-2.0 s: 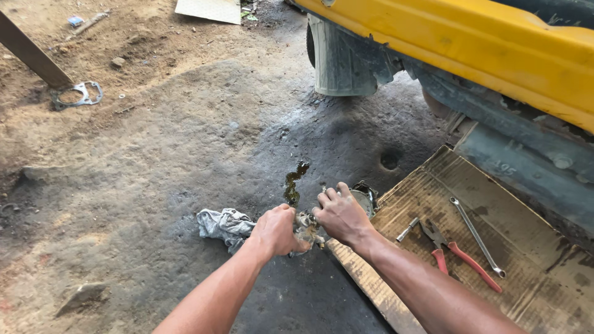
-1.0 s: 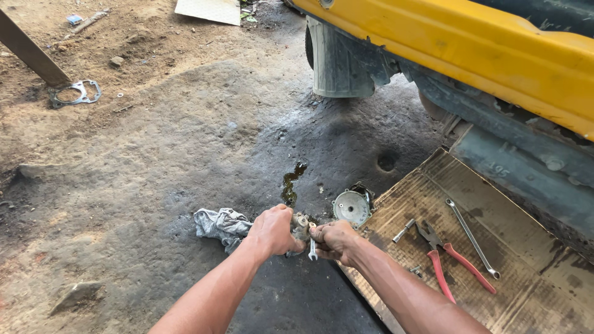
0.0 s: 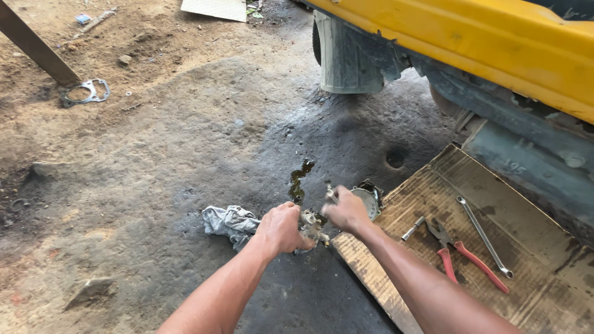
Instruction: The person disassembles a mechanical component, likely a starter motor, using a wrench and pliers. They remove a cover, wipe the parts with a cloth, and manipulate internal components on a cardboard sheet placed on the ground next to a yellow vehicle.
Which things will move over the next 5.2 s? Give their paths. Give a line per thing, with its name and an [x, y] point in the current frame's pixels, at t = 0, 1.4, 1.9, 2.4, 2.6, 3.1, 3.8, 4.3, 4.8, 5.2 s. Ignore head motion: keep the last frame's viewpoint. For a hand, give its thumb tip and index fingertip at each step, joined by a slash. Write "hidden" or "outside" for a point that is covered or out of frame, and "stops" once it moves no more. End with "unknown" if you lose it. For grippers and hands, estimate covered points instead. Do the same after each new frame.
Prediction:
small open-end wrench: [329, 197] [326, 213] [322, 211] [324, 213] [326, 213] [324, 211] [329, 209] stops
right hand: [331, 212]/[332, 202] [319, 222]/[329, 225] [320, 223]/[321, 225] [320, 223]/[323, 223] [322, 223]/[330, 226] [324, 223]/[332, 223] [324, 221]/[328, 224] [324, 222]/[328, 222] [328, 221]/[320, 218] [326, 222]/[320, 217]

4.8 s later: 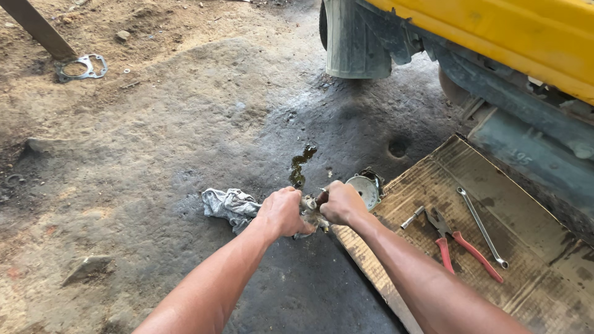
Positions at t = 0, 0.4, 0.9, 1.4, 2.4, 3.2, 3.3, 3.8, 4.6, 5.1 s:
small open-end wrench: [322, 194] [324, 194] [328, 192] [326, 200] [328, 199] [324, 199] [322, 198] [326, 214] [334, 241] [321, 244]
right hand: [325, 208]/[317, 205] [324, 209]/[318, 204] [323, 210]/[318, 203] [319, 211]/[325, 212] [321, 207]/[330, 210] [321, 209]/[323, 209] [327, 210]/[320, 206] [372, 222]/[381, 221] [328, 227]/[324, 236] [320, 228]/[316, 236]

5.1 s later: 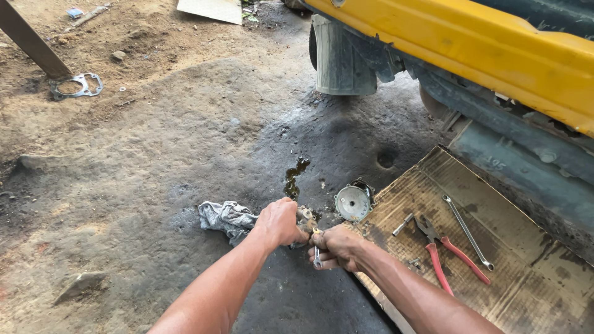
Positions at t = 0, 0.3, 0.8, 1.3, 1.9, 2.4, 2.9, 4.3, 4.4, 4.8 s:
small open-end wrench: [316, 251] [305, 246] [323, 254] [318, 234] [314, 198] [319, 252] [318, 233] [318, 216] [317, 216] [318, 211]
right hand: [316, 236]/[312, 244] [308, 230]/[301, 239] [317, 236]/[313, 252] [320, 242]/[318, 244] [321, 201]/[322, 200] [317, 237]/[312, 246] [319, 236]/[321, 242] [313, 229]/[315, 227] [315, 228]/[312, 225] [321, 229]/[319, 229]

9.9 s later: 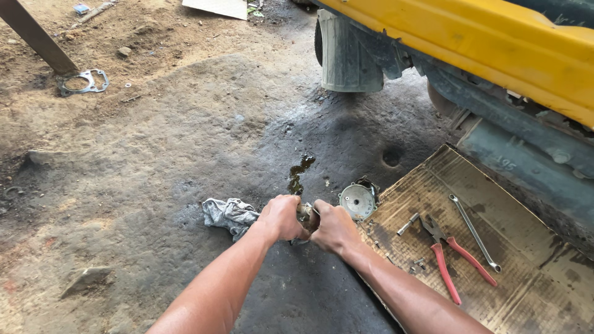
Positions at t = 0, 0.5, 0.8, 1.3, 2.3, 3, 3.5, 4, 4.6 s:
small open-end wrench: [315, 211] [312, 214] [315, 212] [312, 210] [315, 210] [336, 220] [361, 209] [340, 214] [362, 205]
right hand: [314, 230]/[316, 221] [313, 231]/[316, 227] [314, 225]/[318, 225] [314, 229]/[316, 220] [316, 226]/[320, 224] [336, 237]/[333, 220] [359, 225]/[357, 206] [331, 230]/[347, 220] [357, 221]/[365, 221]

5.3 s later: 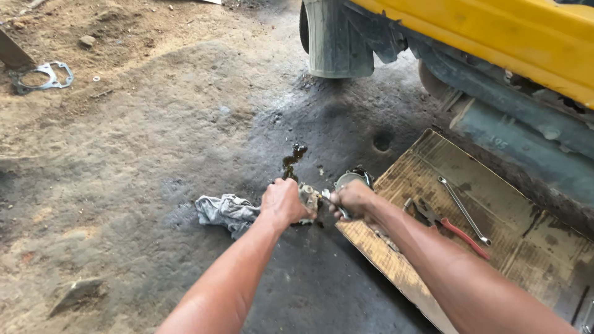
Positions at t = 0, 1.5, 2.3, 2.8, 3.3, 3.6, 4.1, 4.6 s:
small open-end wrench: [337, 206] [305, 211] [314, 219] [319, 225] [300, 225] [292, 222] [313, 206] [321, 206]
metal engine component: [308, 201] [297, 206] stops
left hand: [315, 221]/[290, 196] [299, 216]/[283, 190] [300, 220]/[285, 198] [300, 218]/[283, 190] [297, 215]/[283, 187] [291, 214]/[283, 186] [298, 220]/[283, 190] [299, 219]/[283, 190]
right hand: [331, 197]/[328, 205] [305, 218]/[300, 221] [317, 193]/[309, 192] [315, 212]/[309, 222] [304, 211]/[293, 216] [300, 209]/[291, 215] [310, 209]/[312, 204] [314, 201]/[316, 203]

